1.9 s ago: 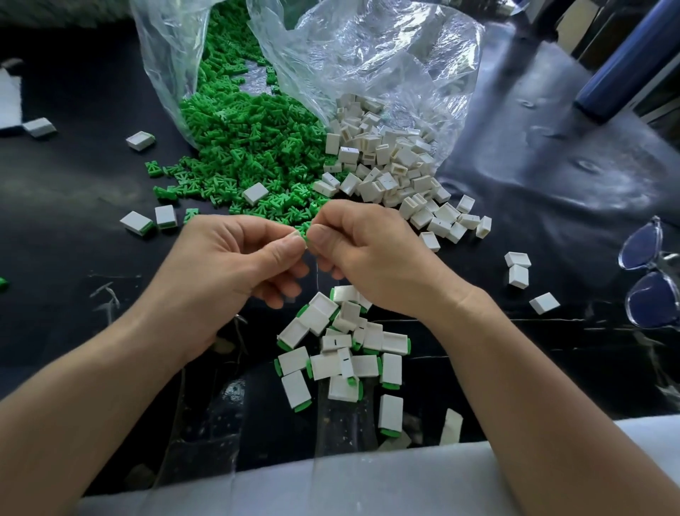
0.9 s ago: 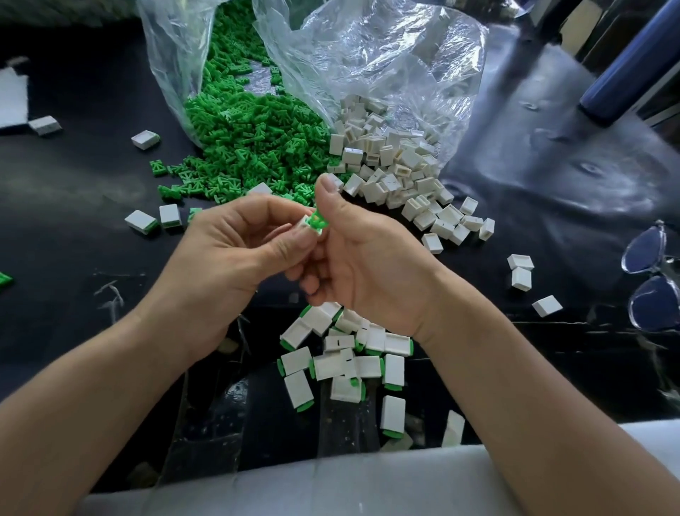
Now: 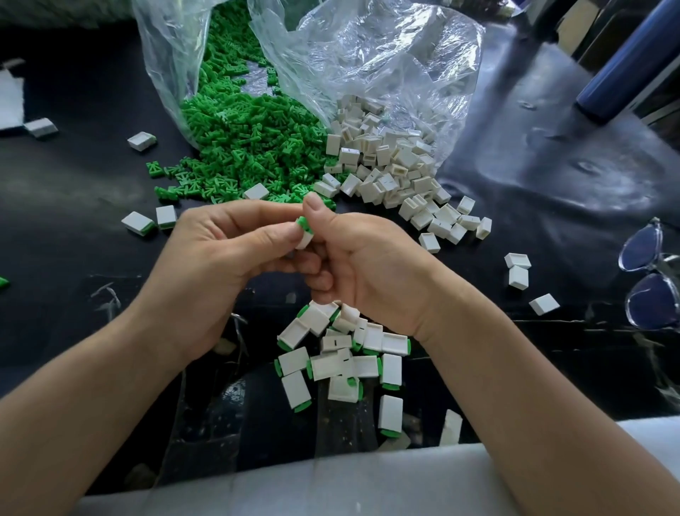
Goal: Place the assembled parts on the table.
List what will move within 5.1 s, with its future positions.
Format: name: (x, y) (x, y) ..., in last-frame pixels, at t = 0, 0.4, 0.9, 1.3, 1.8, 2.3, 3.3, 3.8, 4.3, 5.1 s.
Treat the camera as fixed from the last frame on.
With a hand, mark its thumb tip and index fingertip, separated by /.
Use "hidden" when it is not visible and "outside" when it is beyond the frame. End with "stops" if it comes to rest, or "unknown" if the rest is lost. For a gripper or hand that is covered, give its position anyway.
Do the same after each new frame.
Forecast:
white plastic housing: (304, 239) (298, 244) (293, 242) (289, 240) (284, 239) (304, 238) (379, 388) stops
green plastic insert: (304, 223) (296, 227) hidden hidden hidden (305, 224) (397, 390) stops
white plastic housing: hidden hidden hidden hidden hidden hidden (370, 207) (298, 226) (282, 240) (290, 236)
left hand: (300, 233)/(329, 221) (295, 235)/(325, 234) (297, 239)/(326, 220) (294, 241)/(323, 227) (286, 240)/(324, 219) (313, 247)/(321, 224) (333, 261)/(351, 267) (292, 223)/(302, 213) (289, 248)/(297, 225) (292, 247)/(297, 230)
right hand: (293, 197)/(297, 247) (287, 203)/(294, 267) (285, 212)/(263, 239) (282, 215)/(264, 231) (279, 210)/(255, 229) (337, 164)/(319, 233) (372, 204)/(365, 188) (287, 237)/(297, 207) (319, 223)/(307, 198) (312, 224)/(309, 210)

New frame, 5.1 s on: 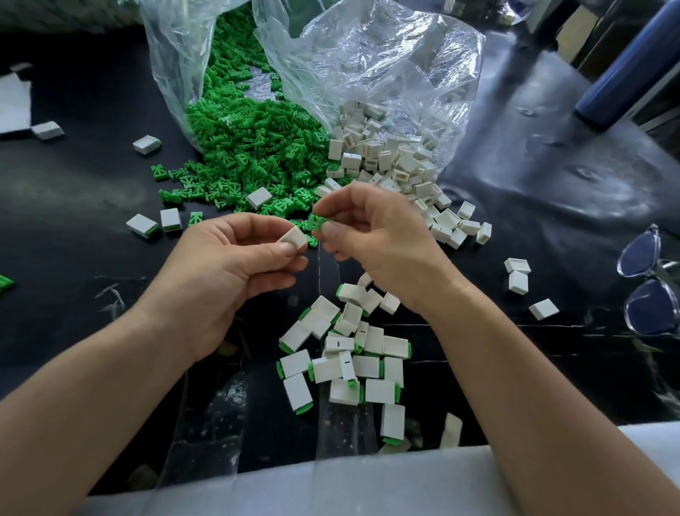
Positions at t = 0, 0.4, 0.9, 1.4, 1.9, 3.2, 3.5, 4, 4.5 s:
white plastic housing: (293, 239) (295, 239) (301, 242) (299, 242) (298, 243) (296, 244) (299, 236) (304, 228) hidden
green plastic insert: (318, 221) (325, 213) (307, 227) (311, 232) (310, 240) (304, 241) (307, 234) (311, 220) hidden
left hand: (295, 251)/(300, 234) (299, 247)/(299, 236) (309, 251)/(302, 236) (308, 249)/(304, 237) (307, 253)/(303, 240) (309, 253)/(304, 248) (311, 250)/(309, 244) (309, 240)/(319, 230) (315, 239)/(332, 234)
right hand: (315, 228)/(312, 214) (325, 217)/(308, 202) (309, 224)/(310, 220) (315, 229)/(316, 228) (313, 235)/(319, 234) (304, 239)/(318, 258) (302, 235)/(312, 256) (305, 189)/(278, 268) (294, 206)/(291, 265)

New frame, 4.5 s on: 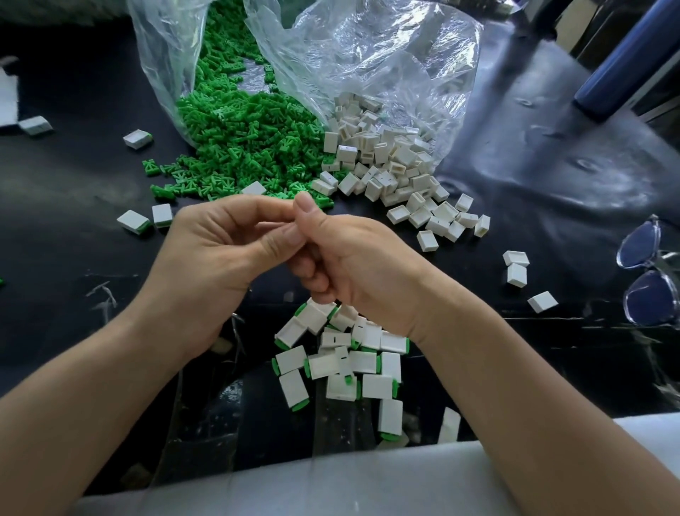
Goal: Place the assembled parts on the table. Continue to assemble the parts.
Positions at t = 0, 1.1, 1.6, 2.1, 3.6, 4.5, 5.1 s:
white plastic housing: hidden hidden (292, 237) (354, 328) stops
green plastic insert: hidden hidden (297, 220) (370, 333) stops
white plastic housing: hidden hidden hidden hidden (291, 240) (280, 230) (276, 227)
left hand: (309, 233)/(327, 228) (294, 240)/(323, 226) (291, 234)/(312, 226) (346, 282)/(342, 267) (298, 239)/(305, 232) (297, 242)/(293, 229) (295, 239)/(286, 219)
right hand: (287, 200)/(285, 260) (286, 214)/(248, 219) (331, 170)/(321, 227) (401, 195)/(387, 187) (320, 223)/(309, 190) (306, 219)/(302, 205) (306, 223)/(300, 209)

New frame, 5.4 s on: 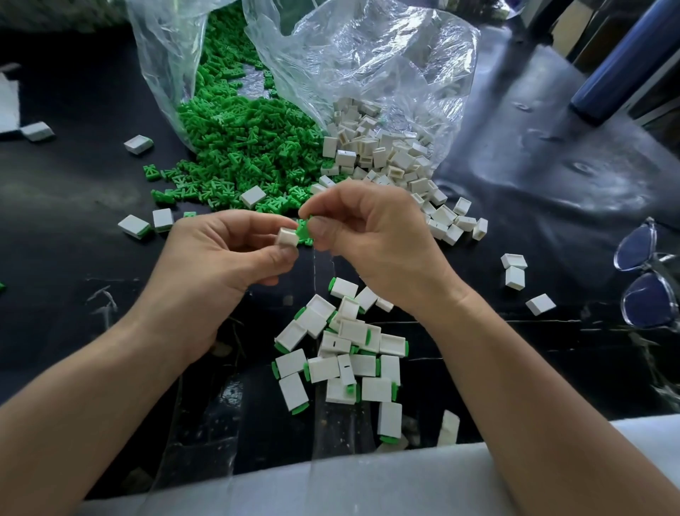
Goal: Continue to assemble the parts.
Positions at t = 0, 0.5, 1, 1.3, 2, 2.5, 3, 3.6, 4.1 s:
white plastic housing: (287, 238) (292, 243) (291, 239) (291, 252) (298, 227) hidden hidden (295, 240) (285, 246)
green plastic insert: (304, 229) (302, 231) (299, 237) (300, 250) (305, 221) (302, 228) (295, 224) hidden hidden
left hand: (301, 250)/(310, 227) (307, 253)/(312, 242) (305, 248)/(307, 241) (308, 256)/(310, 256) (303, 242)/(319, 224) (313, 247)/(330, 227) (317, 241)/(330, 225) (289, 238)/(317, 220) (292, 248)/(319, 232)
right hand: (304, 223)/(296, 216) (305, 225)/(297, 218) (300, 230)/(307, 246) (299, 244)/(311, 260) (307, 184)/(279, 258) (291, 193)/(269, 262) (288, 200)/(280, 269) (282, 214)/(289, 260) (277, 232)/(286, 261)

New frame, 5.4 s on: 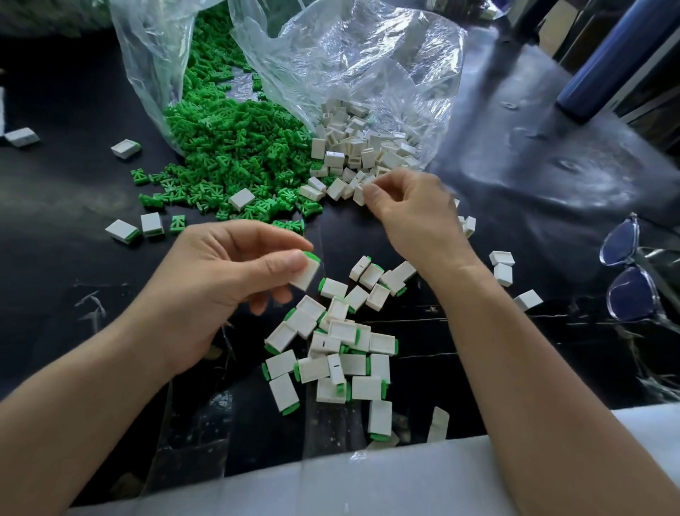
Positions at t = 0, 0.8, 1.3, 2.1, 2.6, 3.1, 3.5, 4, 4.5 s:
white plastic housing: (304, 272) (382, 349) stops
green plastic insert: (312, 256) (391, 361) stops
white plastic housing: hidden (373, 204) (338, 206) (274, 240) (276, 244) (274, 239) (279, 243) (279, 248) (275, 241)
green plastic insert: hidden hidden (292, 240) (289, 244) (296, 249) (294, 225) (286, 231) (287, 245) (285, 238)
left hand: (324, 298)/(322, 254) (327, 296)/(333, 254) (287, 248)/(291, 225) (280, 247)/(281, 223) (282, 253)/(284, 230) (281, 247)/(283, 231) (287, 250)/(289, 238) (294, 253)/(293, 245) (287, 248)/(292, 248)
right hand: (360, 180)/(359, 193) (373, 206)/(365, 193) (335, 194)/(333, 184) (293, 245)/(290, 237) (294, 245)/(294, 239) (290, 220)/(302, 219) (289, 227)/(293, 227) (288, 242)/(292, 243) (287, 232)/(297, 250)

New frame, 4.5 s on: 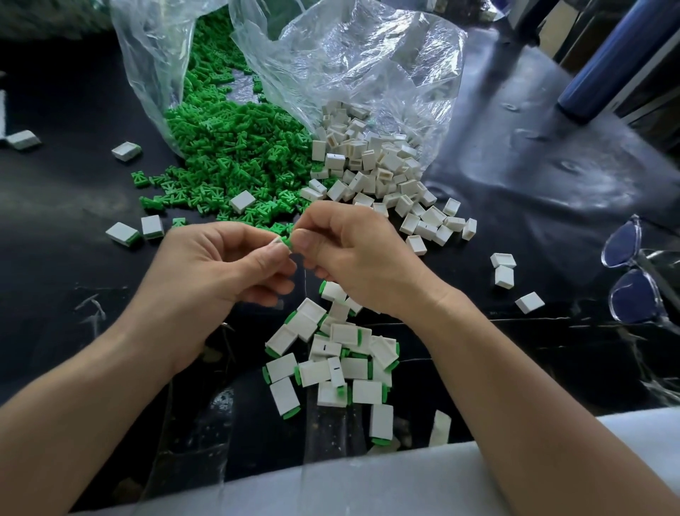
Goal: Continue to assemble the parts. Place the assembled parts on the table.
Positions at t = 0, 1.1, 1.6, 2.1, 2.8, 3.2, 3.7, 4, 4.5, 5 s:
white plastic housing: (276, 244) (279, 234) (286, 230) hidden hidden hidden hidden hidden (289, 239) (287, 249)
green plastic insert: (286, 241) (285, 231) (292, 224) (286, 236) hidden hidden hidden hidden (287, 224) (281, 234)
left hand: (288, 251)/(293, 251) (293, 246)/(307, 243) (293, 248)/(309, 224) (297, 247)/(311, 234) (302, 244)/(307, 226) (294, 245)/(300, 234) (297, 245)/(305, 230) (297, 241)/(302, 224) (275, 239)/(305, 218) (276, 243)/(307, 235)
right hand: (288, 234)/(298, 253) (282, 223)/(301, 252) (288, 187)/(269, 265) (276, 208)/(275, 271) (273, 208)/(252, 258) (275, 196)/(257, 289) (272, 206)/(261, 287) (269, 207)/(252, 288) (278, 205)/(266, 263) (276, 215)/(275, 279)

